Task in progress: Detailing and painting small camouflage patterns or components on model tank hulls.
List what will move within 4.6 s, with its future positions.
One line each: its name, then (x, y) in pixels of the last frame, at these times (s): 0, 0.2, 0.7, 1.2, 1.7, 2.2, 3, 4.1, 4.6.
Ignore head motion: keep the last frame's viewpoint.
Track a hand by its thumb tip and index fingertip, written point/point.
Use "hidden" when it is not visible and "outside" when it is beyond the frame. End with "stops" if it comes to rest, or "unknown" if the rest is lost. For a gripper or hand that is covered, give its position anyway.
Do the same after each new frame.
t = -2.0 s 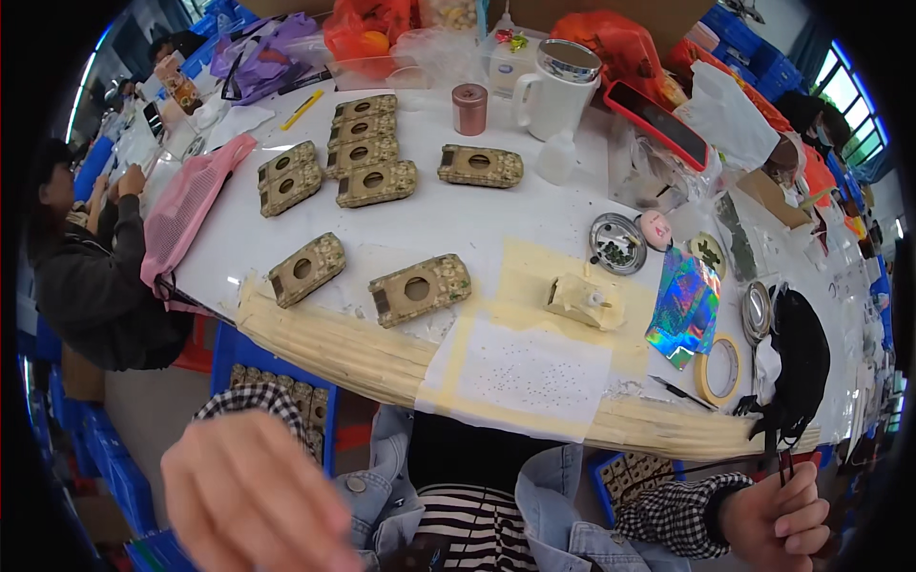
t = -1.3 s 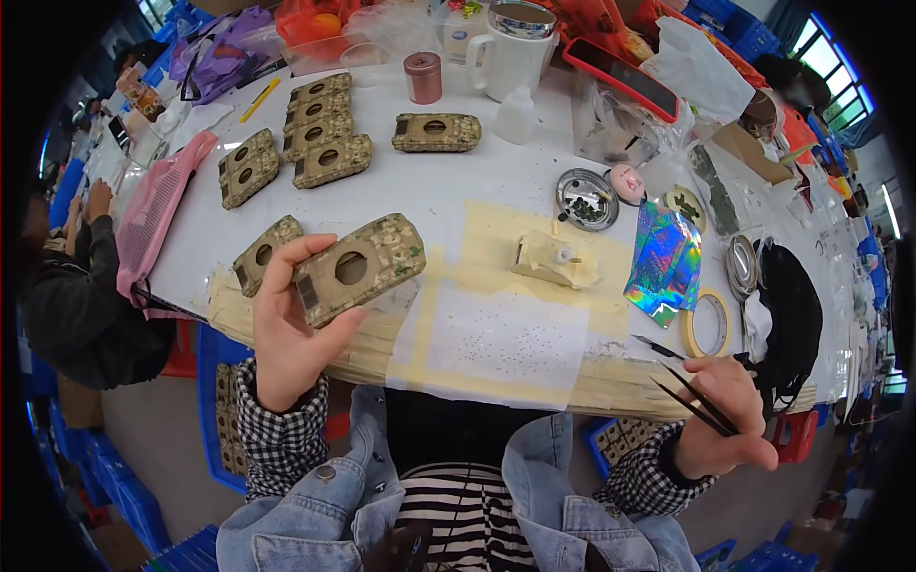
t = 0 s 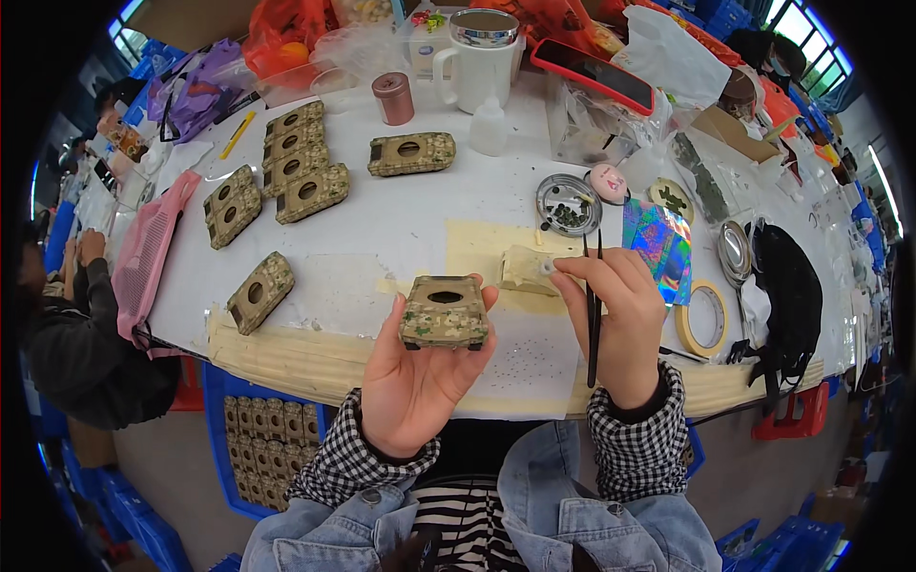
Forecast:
camouflage model tank hull: (445, 309) (455, 313) (479, 331) (480, 331) (479, 330) (420, 328) (401, 338) (407, 340) hidden
black tweezers: (593, 315) (624, 309) (614, 348) (610, 346) (609, 343) (606, 300) (633, 360) (623, 351) (622, 352)
small glue applicator stick: (555, 267) (578, 266) (557, 336) (554, 330) (553, 326) (567, 259) (560, 268) stops
left hand: (397, 296)/(467, 275) (403, 300)/(467, 276) (431, 313)/(480, 283) (433, 312)/(484, 283) (433, 312)/(481, 283) (367, 317)/(423, 273) (342, 327)/(427, 281) (351, 326)/(435, 283) unknown
right hand: (565, 281)/(575, 265) (591, 274)/(602, 258) (580, 327)/(569, 316) (575, 324)/(566, 312) (574, 319)/(563, 311) (578, 262)/(589, 251) (603, 361)/(592, 355) (591, 349)/(587, 354) unknown

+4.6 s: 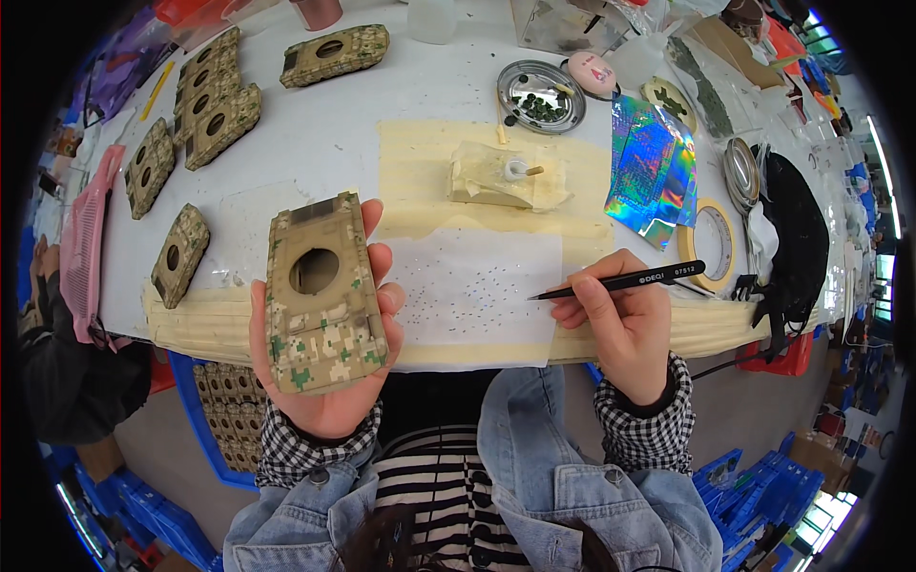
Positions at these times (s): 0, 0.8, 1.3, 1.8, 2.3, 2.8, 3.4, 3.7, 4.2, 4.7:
camouflage model tank hull: hidden hidden (326, 291) (337, 285) (348, 279) (358, 274) (422, 272) (423, 273) (424, 274) hidden
black tweezers: (619, 283) (619, 284) (619, 283) (619, 283) (618, 283) (651, 272) (616, 296) (619, 300) (621, 314) (620, 316)

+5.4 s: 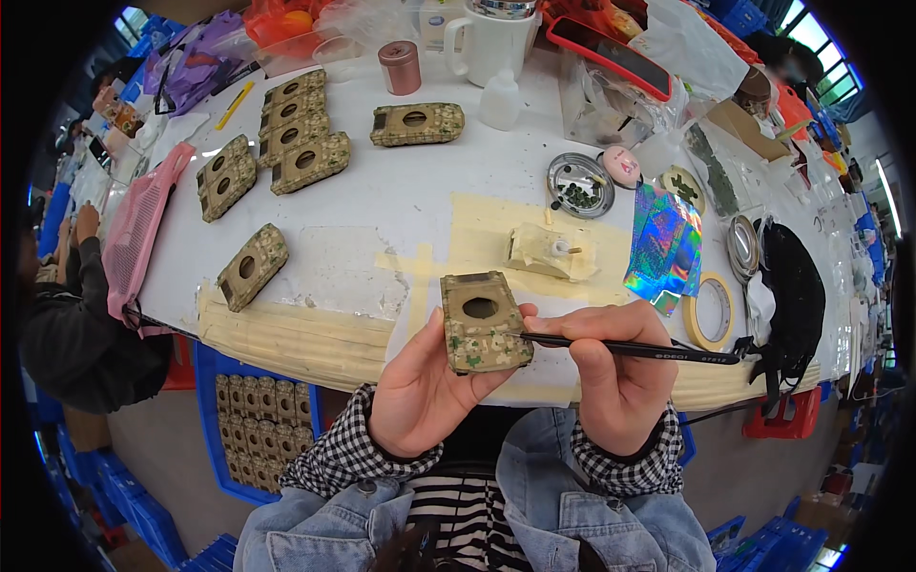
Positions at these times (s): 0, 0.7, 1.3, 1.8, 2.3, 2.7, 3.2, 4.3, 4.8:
camouflage model tank hull: hidden (485, 320) (471, 314) (462, 310) (472, 324) (475, 325) (457, 323) (398, 303) (403, 303)
black tweezers: (628, 347) (626, 338) (649, 290) (635, 288) (607, 316) (608, 319) (653, 282) (583, 308) (576, 307)
small glue applicator stick: (575, 250) (575, 250) (575, 250) (582, 246) (550, 309) (548, 313) (587, 251) (578, 245) (578, 245)
right hand: (565, 345)/(564, 327) (573, 338)/(568, 323) (607, 269)/(619, 250) (596, 256)/(609, 246) (559, 302)/(555, 295) (557, 305)/(554, 298) (611, 249)/(616, 246) (548, 300)/(536, 298) (542, 301)/(530, 299)

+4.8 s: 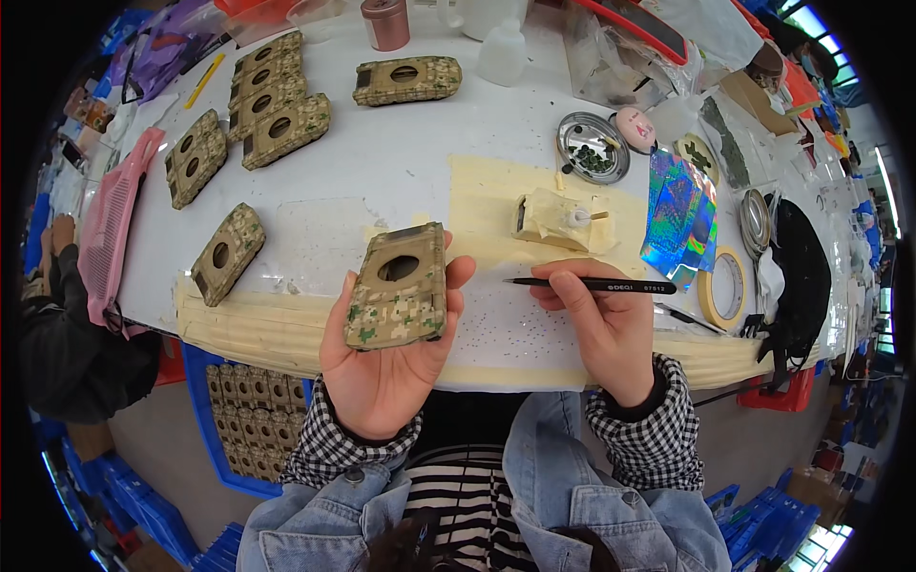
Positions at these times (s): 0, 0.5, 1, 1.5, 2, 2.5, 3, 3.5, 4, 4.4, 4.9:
camouflage model tank hull: (398, 285) (398, 282) (398, 284) (398, 286) (399, 286) (400, 286) (409, 288) (415, 290) (413, 289) (412, 289) (427, 293)
black tweezers: (594, 285) (596, 283) (603, 280) (595, 281) (593, 280) (593, 282) (594, 280) (593, 279) (593, 279) (600, 279) (635, 308)
right hand: (556, 277)/(542, 274) (560, 274)/(542, 273) (569, 274)/(550, 270) (559, 273)/(541, 272) (558, 274)/(540, 271) (558, 274)/(540, 273) (558, 273)/(540, 272) (558, 271)/(540, 270) (559, 273)/(541, 272) (567, 268)/(547, 268) (623, 296)/(580, 290)

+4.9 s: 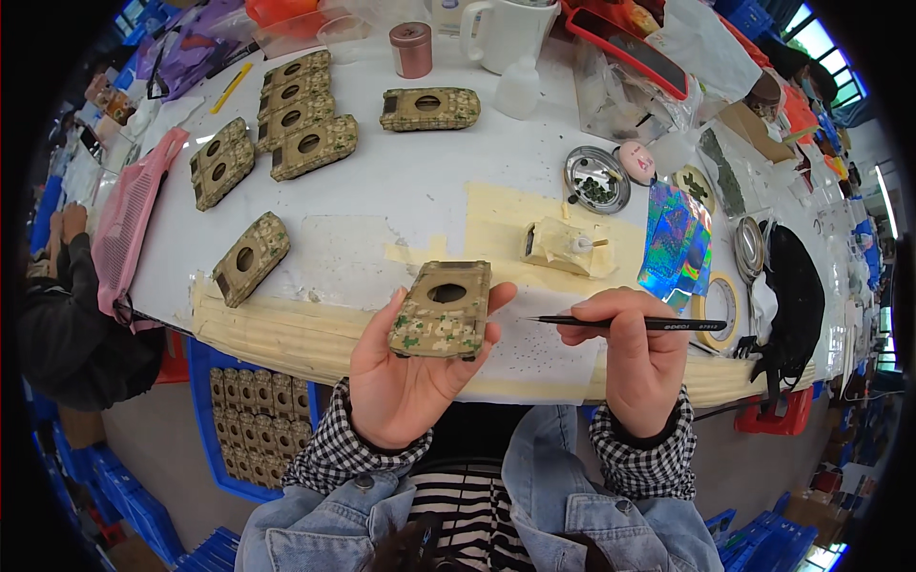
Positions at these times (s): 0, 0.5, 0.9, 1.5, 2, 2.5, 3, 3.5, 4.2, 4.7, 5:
camouflage model tank hull: (442, 307) (469, 316) (468, 316) (467, 316) (466, 317) (466, 316) (466, 317) (466, 318) (291, 308) (264, 287) (259, 274)
black tweezers: (630, 323) (617, 332) (615, 332) (610, 330) (612, 330) (610, 333) (608, 334) (613, 331) (674, 315) (677, 317) (697, 327)
camouflage model tank hull: (250, 259) (250, 259) (250, 259) (250, 259) (250, 259) (250, 259) (250, 259) (250, 259) (250, 259) (237, 242) (237, 232)
left hand: (392, 288)/(474, 268) (414, 289)/(487, 275) unknown
right hand: (619, 313)/(581, 308) (595, 332)/(552, 323) (588, 330)/(551, 322) (586, 326)/(548, 320) (590, 323)/(550, 316) (581, 329)/(543, 321) (579, 329)/(542, 321) (611, 325)/(560, 311) (671, 303)/(637, 292) (675, 303)/(644, 297) (705, 310)/(671, 313)

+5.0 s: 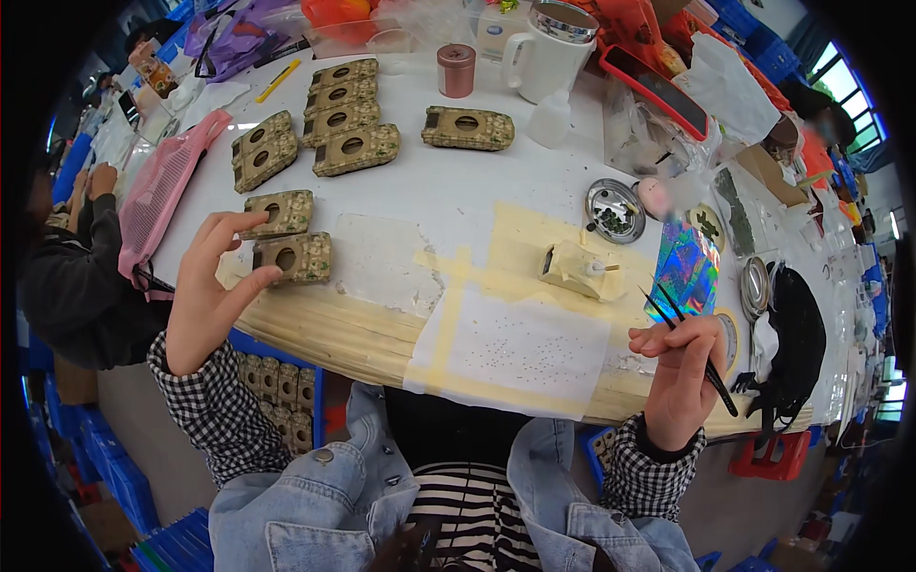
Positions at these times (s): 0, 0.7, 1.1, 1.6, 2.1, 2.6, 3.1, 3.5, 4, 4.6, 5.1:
black tweezers: (696, 350) (711, 379) (620, 399) (662, 374) (642, 305) (653, 362) (644, 364) (642, 363) (646, 300) (626, 385) (605, 341)
small glue applicator stick: (611, 267) (611, 267) (611, 267) (611, 267) (606, 265) (602, 353) (592, 348) (589, 347) (614, 260) (607, 272) (607, 272)
camouflage model tank hull: (356, 149) (357, 152) (489, 399) (498, 327) (517, 334) (532, 344) (532, 344) (530, 343) (505, 332) (464, 310) (450, 308)
left hand: (273, 274)/(266, 216) (332, 177)/(336, 153) (428, 418)/(468, 369) (453, 338)/(501, 281) (460, 307)/(529, 305) (486, 323)/(542, 310) (487, 323)/(544, 312) (488, 322)/(545, 313) (450, 309)/(507, 287) (394, 296)/(461, 261) (385, 292)/(443, 257)
right hand: (704, 335)/(672, 337) (730, 374)/(685, 361) (533, 464)/(591, 404) (596, 368)/(630, 345) (612, 278)/(626, 263) (604, 355)/(608, 333) (596, 348)/(599, 334) (600, 345)/(599, 333) (624, 265)/(638, 257) (594, 377)/(609, 338) (563, 335)/(559, 328)

